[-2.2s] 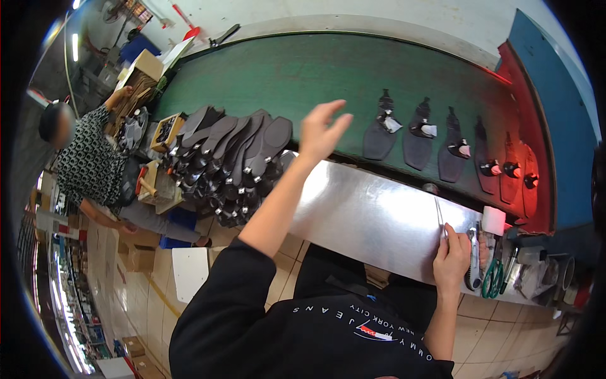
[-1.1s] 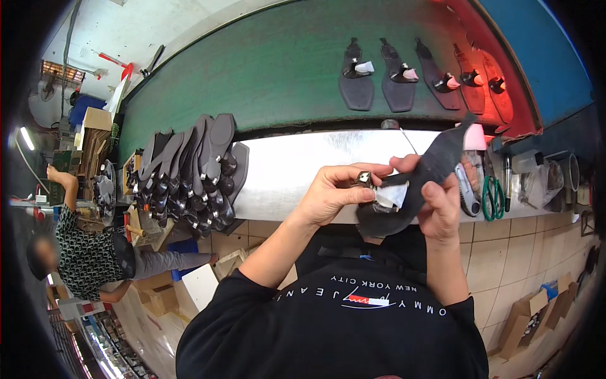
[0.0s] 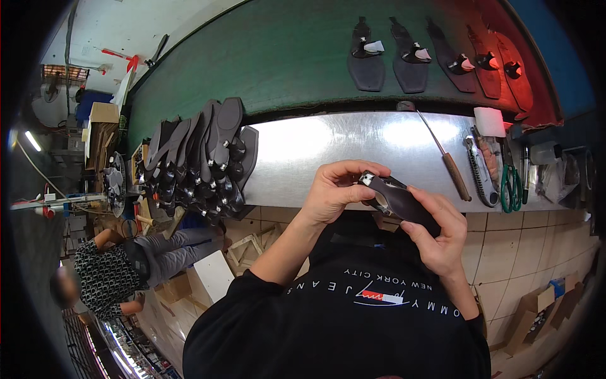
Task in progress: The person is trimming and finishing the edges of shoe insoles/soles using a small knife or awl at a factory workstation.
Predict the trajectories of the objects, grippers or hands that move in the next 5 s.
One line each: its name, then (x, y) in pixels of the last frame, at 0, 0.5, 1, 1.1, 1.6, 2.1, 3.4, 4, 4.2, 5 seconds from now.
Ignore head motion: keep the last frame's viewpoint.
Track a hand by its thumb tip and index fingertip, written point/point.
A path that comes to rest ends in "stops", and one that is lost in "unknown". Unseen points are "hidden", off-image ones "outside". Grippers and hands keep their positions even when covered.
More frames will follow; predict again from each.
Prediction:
black shoe sole with heel: (402, 202) (405, 206) (408, 212) (406, 212) (410, 216) (402, 206) (399, 207) (397, 204) (397, 207) (394, 216)
left hand: (370, 198)/(375, 174) (372, 201)/(379, 176) (369, 204)/(383, 181) (365, 204)/(380, 183) (367, 212)/(386, 194) (371, 185)/(390, 178) (373, 178)/(384, 170) (365, 165)/(380, 157) (364, 173)/(378, 163) (377, 198)/(385, 197)
right hand: (407, 224)/(414, 191) (409, 224)/(413, 190) (408, 223)/(411, 191) (407, 224)/(410, 192) (403, 227)/(406, 197) (398, 218)/(402, 193) (386, 222)/(392, 210) (386, 220)/(387, 206) (396, 206)/(402, 196) (391, 211)/(400, 206)

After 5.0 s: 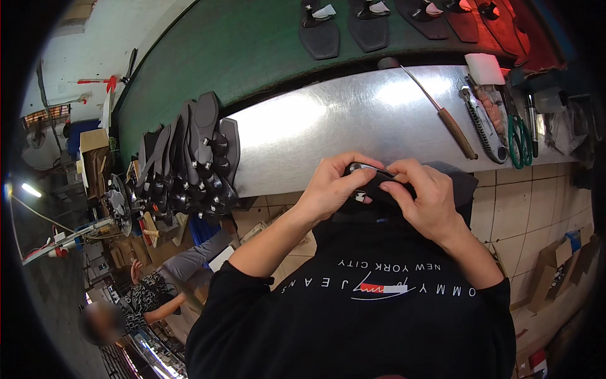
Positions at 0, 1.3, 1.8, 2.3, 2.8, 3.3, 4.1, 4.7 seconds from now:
black shoe sole with heel: (393, 187) (335, 109) (379, 105) (392, 111) (393, 124) (323, 79) (254, 65) (141, 167)
wooden-handled awl: (441, 111) (441, 100) (371, 167) (366, 180) (371, 167) (368, 171) (387, 158) (407, 136)
left hand: (372, 169)/(381, 166) (302, 137)/(313, 129) (335, 133)/(349, 138) (302, 128)/(346, 136) (272, 138)/(338, 138) (297, 115)/(328, 121) (236, 111)/(247, 114) (126, 203)/(131, 204)
right hand: (388, 183)/(398, 175) (449, 109)/(443, 95) (377, 174)/(371, 139) (367, 184)/(367, 148) (377, 172)/(375, 166) (376, 178)/(375, 175) (389, 161)/(389, 166) (410, 140)/(411, 148)

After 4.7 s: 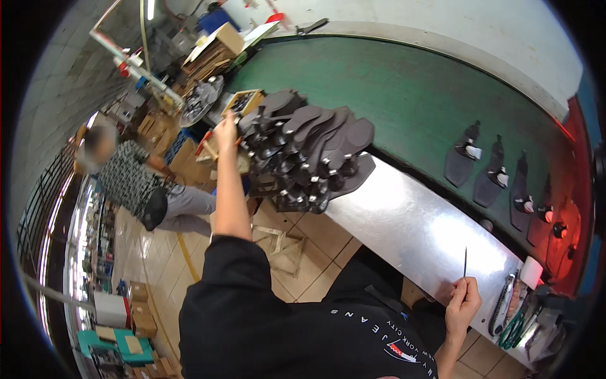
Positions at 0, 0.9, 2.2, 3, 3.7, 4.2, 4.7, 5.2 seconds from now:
black shoe sole with heel: (463, 156) (463, 154) (456, 296) (451, 300) (453, 302) (450, 301) (451, 294) (443, 298)
wooden-handled awl: (464, 278) (493, 270) (494, 278) stops
left hand: (231, 113)/(231, 117) (465, 160)/(460, 150) (434, 277)/(447, 264) (426, 284)/(445, 272) (424, 285)/(447, 281) (427, 281)/(450, 274) (432, 281)/(453, 271) (428, 282)/(448, 274)
right hand: (463, 281)/(458, 286) (483, 281)/(498, 265) (446, 312)/(466, 291) (443, 312)/(461, 292) (441, 309)/(459, 292) (441, 304)/(452, 292) (441, 301)/(446, 296) (427, 308)/(438, 298)

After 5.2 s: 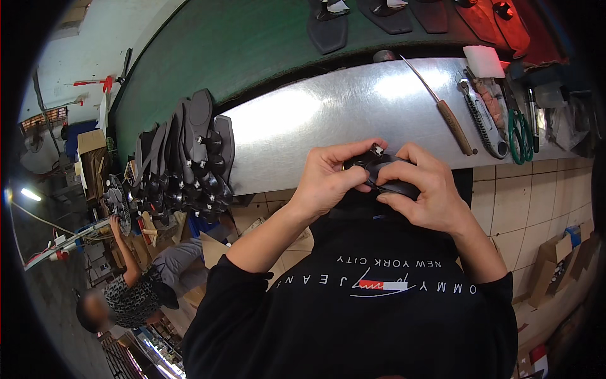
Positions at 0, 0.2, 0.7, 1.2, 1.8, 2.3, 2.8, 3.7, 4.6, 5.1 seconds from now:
black shoe sole with heel: (393, 176) (394, 175) (379, 173) (388, 182) (386, 182) (360, 116) (368, 102) (401, 129) (332, 68) (298, 93)
wooden-handled awl: (439, 103) (439, 103) (439, 103) (439, 103) (439, 103) (439, 103) (378, 170) (371, 176) (369, 173) (371, 163)
left hand: (364, 172)/(380, 143) (366, 169)/(380, 140) (351, 148)/(361, 119) (353, 155)/(373, 161) (366, 172)/(371, 172) (303, 141)/(310, 131) (327, 134)/(345, 135) (296, 129)/(351, 140) (299, 110)/(336, 129) (302, 115)/(332, 135)
right hand: (389, 197)/(388, 180) (387, 193)/(390, 177) (386, 190)/(386, 171) (384, 180)/(396, 175) (382, 184)/(389, 175) (426, 102)/(426, 84) (392, 177)/(381, 146) (373, 183)/(367, 149) (373, 191)/(368, 188) (376, 170)/(379, 171)

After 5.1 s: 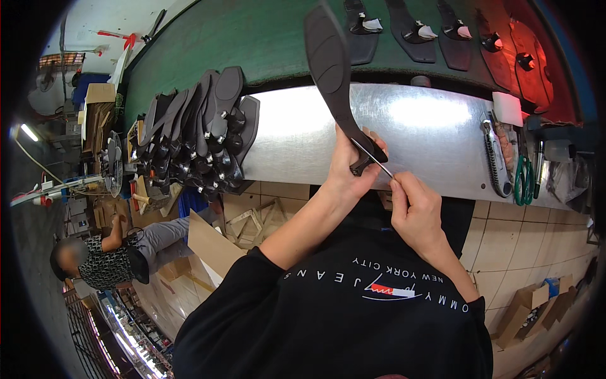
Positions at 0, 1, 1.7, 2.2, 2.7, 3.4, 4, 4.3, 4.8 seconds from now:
black shoe sole with heel: (339, 95) (392, 125) (236, 73) (148, 128) hidden hidden hidden hidden hidden
black shoe sole with heel: (362, 31) (362, 31) (362, 31) (362, 31) (362, 31) (362, 29) (440, 168) (421, 188) (417, 191)
wooden-handled awl: (392, 177) (387, 163) (439, 124) (449, 127) (460, 128) (472, 141) stops
left hand: (337, 116)/(361, 143) (380, 135)/(393, 149) (240, 100)/(240, 97) (142, 145)/(142, 144) (333, 31)/(315, 12) (356, 35)/(349, 22) (386, 175)/(394, 152) stops
right hand: (395, 184)/(399, 185) (377, 187)/(378, 150) (441, 143)/(433, 118) (455, 144)/(449, 126) (464, 143)/(466, 122) (479, 153)/(484, 131) (447, 197)/(468, 180) (427, 209)/(440, 171) (423, 212)/(432, 177)

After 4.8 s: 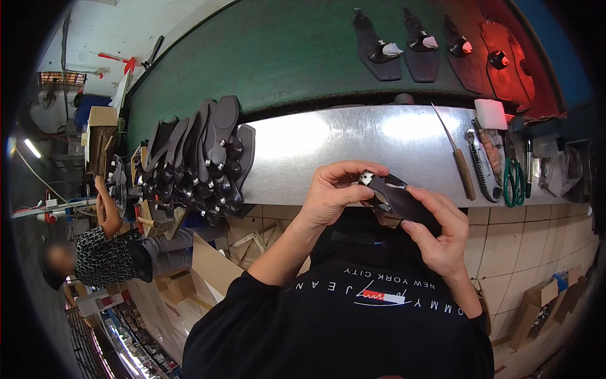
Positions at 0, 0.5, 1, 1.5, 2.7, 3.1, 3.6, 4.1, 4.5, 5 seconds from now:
black shoe sole with heel: (405, 205) (404, 205) (403, 209) (404, 208) (403, 201) (400, 203) (402, 199) (398, 204) (400, 210) (394, 212)
left hand: (369, 194)/(373, 171) (371, 196)/(377, 172) (366, 207)/(377, 183) (365, 203)/(380, 184) (373, 200)/(387, 175) (371, 198)/(384, 177) (367, 189)/(383, 169) (366, 174)/(380, 182) (375, 188)/(384, 191) (376, 194)/(378, 198)
right hand: (409, 224)/(413, 190) (408, 223)/(411, 190) (405, 224)/(407, 192) (402, 220)/(406, 191) (398, 215)/(397, 207) (392, 223)/(393, 208) (392, 215)/(393, 206) (391, 203)/(400, 199) (392, 205)/(403, 205) (388, 207)/(396, 197)

